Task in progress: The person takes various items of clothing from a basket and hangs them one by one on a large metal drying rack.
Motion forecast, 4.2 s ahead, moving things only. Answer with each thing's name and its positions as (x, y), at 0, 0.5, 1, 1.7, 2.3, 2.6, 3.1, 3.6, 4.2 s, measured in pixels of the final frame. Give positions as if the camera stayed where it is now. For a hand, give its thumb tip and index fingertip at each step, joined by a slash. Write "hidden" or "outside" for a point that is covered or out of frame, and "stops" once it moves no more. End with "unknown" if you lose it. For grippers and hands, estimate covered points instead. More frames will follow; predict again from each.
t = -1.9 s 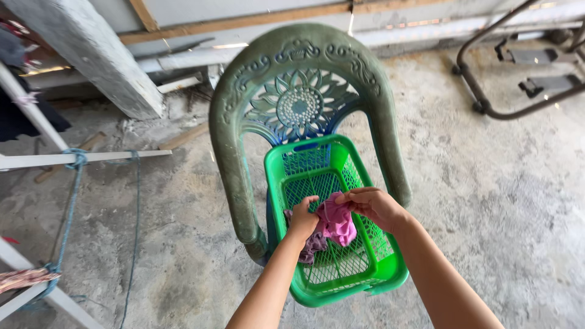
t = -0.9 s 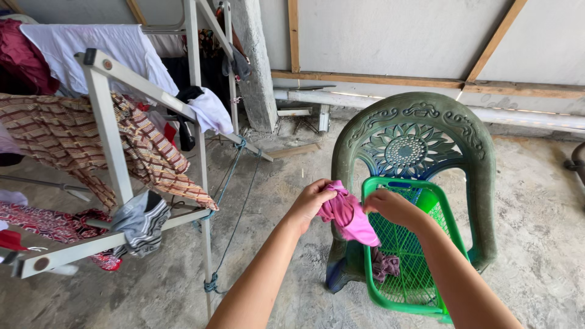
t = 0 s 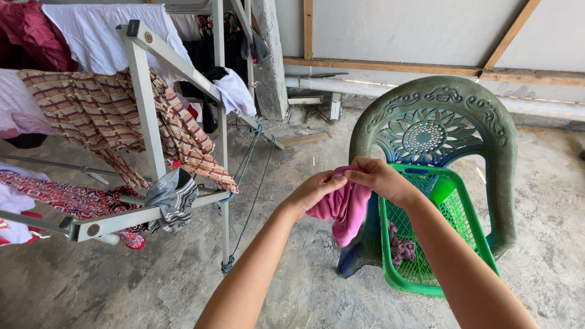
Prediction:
bright pink garment: (346, 207) (316, 208) (317, 190) (289, 228) (136, 265) (92, 243) (152, 221) (112, 232) (116, 223)
left hand: (343, 180)/(347, 183) (312, 161)/(313, 164) (303, 168)/(302, 169) (263, 178)/(269, 169) (124, 200)/(122, 198) (82, 186)/(82, 185) (142, 204)/(140, 201) (139, 207)/(110, 205) (273, 187)/(251, 177)
right hand: (347, 175)/(351, 181) (323, 171)/(321, 177) (309, 154)/(298, 157) (277, 166)/(266, 168) (152, 174)/(143, 176) (110, 160)/(114, 167) (179, 170)/(184, 167) (203, 167)/(201, 161) (305, 176)/(300, 169)

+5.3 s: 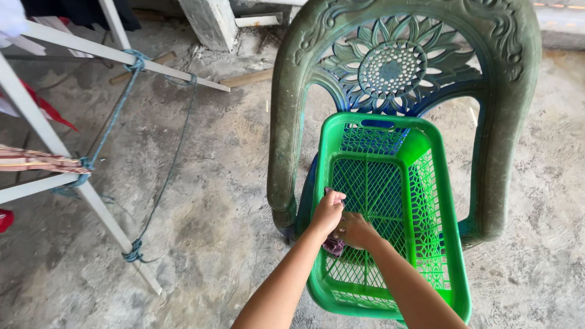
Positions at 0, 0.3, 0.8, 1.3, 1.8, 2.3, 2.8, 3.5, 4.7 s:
mauve underwear: (334, 243) (335, 234) (389, 203) (359, 181) (329, 187) (232, 229) (132, 233) outside outside
left hand: (339, 203)/(343, 197) (340, 206)/(343, 198) (356, 203)/(360, 195) (345, 161)/(353, 166) (316, 140)/(315, 135) (222, 186)/(218, 153) (139, 178)/(155, 184) outside/(83, 200) outside
right hand: (338, 235)/(336, 231) (349, 236)/(343, 226) (403, 196)/(399, 195) (397, 157)/(381, 160) (345, 137)/(332, 128) (233, 120)/(223, 124) (162, 127)/(158, 119) outside outside

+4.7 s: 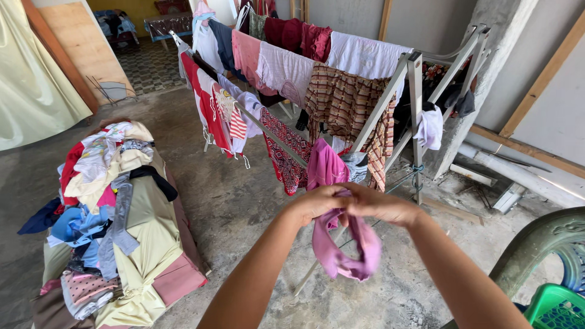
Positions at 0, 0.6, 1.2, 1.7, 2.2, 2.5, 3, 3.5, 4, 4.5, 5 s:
mauve underwear: (346, 245) (342, 199) (341, 206) (341, 206) (341, 206) (341, 206) hidden hidden hidden hidden hidden
left hand: (352, 203)/(355, 204) (315, 138)/(315, 142) (292, 167)/(284, 162) (281, 165)/(275, 160) (210, 242)/(207, 235) outside/(126, 326) outside unknown
right hand: (347, 208)/(335, 193) (335, 131)/(331, 136) (315, 143)/(309, 141) (277, 148)/(271, 147) (218, 214)/(212, 215) (150, 285)/(143, 288) outside unknown

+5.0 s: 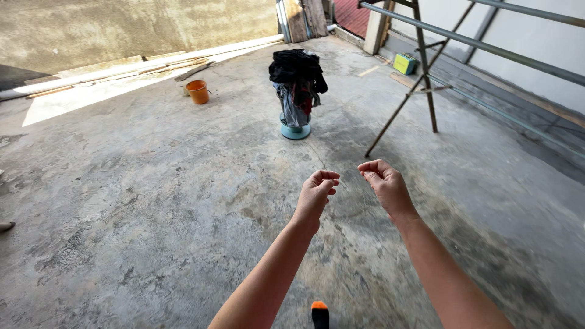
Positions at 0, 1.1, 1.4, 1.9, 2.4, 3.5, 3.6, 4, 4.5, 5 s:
black leggings: (296, 66) (296, 66) (296, 66) (296, 66) (296, 66) (324, 83) (324, 76) (324, 64) (317, 66) (319, 21)
left hand: (332, 183)/(338, 178) (274, 62)/(278, 60) (270, 51)/(273, 50) (283, 31)/(286, 31) (295, 25)/(298, 25) (320, 80)/(321, 78) (326, 70)/(327, 71) (334, 54)/(335, 56) (319, 62)/(324, 68) (314, 24)/(327, 31)
right hand: (367, 171)/(360, 170) (297, 58)/(294, 58) (296, 49)/(292, 50) (302, 35)/(300, 35) (314, 36)/(312, 37) (329, 79)/(334, 78) (330, 76)/(334, 76) (316, 69)/(329, 70) (326, 61)/(330, 63) (335, 6)/(341, 8)

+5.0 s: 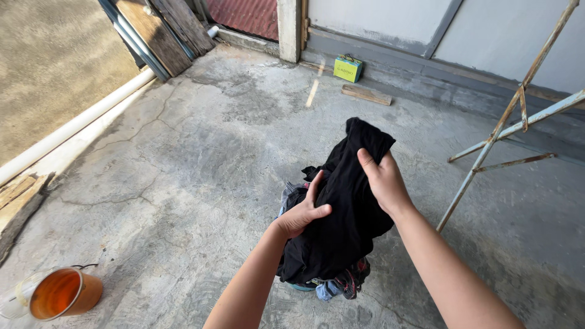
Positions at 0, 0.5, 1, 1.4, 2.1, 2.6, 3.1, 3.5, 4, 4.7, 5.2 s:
black leggings: (346, 201) (328, 174) (326, 170) (323, 176) (261, 99) (308, 87) (357, 51) (387, 34) (399, 39) (463, 48) (497, 45)
left hand: (329, 208)/(322, 172) (307, 129)/(316, 129) (302, 106)/(289, 105) (329, 137)/(322, 107) (254, 81)/(251, 41) (270, 58)/(269, 54) (335, 5)/outside outside outside (436, 27)/(449, 24) (534, 4)/outside
right hand: (361, 151)/(359, 137) (365, 114)/(344, 114) (366, 113)/(366, 109) (363, 79)/(361, 83) (307, 24)/(309, 26) (364, 25)/(373, 12) (419, 16)/(435, 5) outside (495, 7)/outside outside outside

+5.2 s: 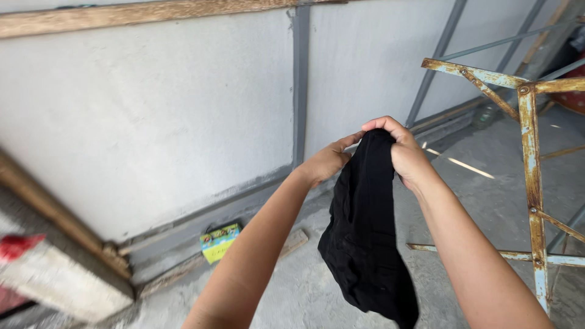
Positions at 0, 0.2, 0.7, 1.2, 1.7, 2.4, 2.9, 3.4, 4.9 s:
black leggings: (367, 228) (355, 214) (323, 178) (348, 143) (377, 132) (408, 118) (445, 107) (462, 110) (534, 54)
left hand: (350, 165)/(364, 135) (349, 163)/(364, 131) (346, 124)/(354, 122) (355, 88)/(356, 91) (368, 125)/(367, 119) (412, 112)/(418, 114) (445, 95)/(446, 93) (458, 93)/(470, 102) (535, 43)/(543, 38)
right hand: (370, 144)/(364, 134) (358, 138)/(353, 124) (349, 123)/(353, 108) (362, 126)/(373, 116) (395, 91)/(400, 86) (436, 82)/(445, 79) (473, 80)/(487, 79) (493, 81)/(497, 70) (551, 29)/(551, 32)

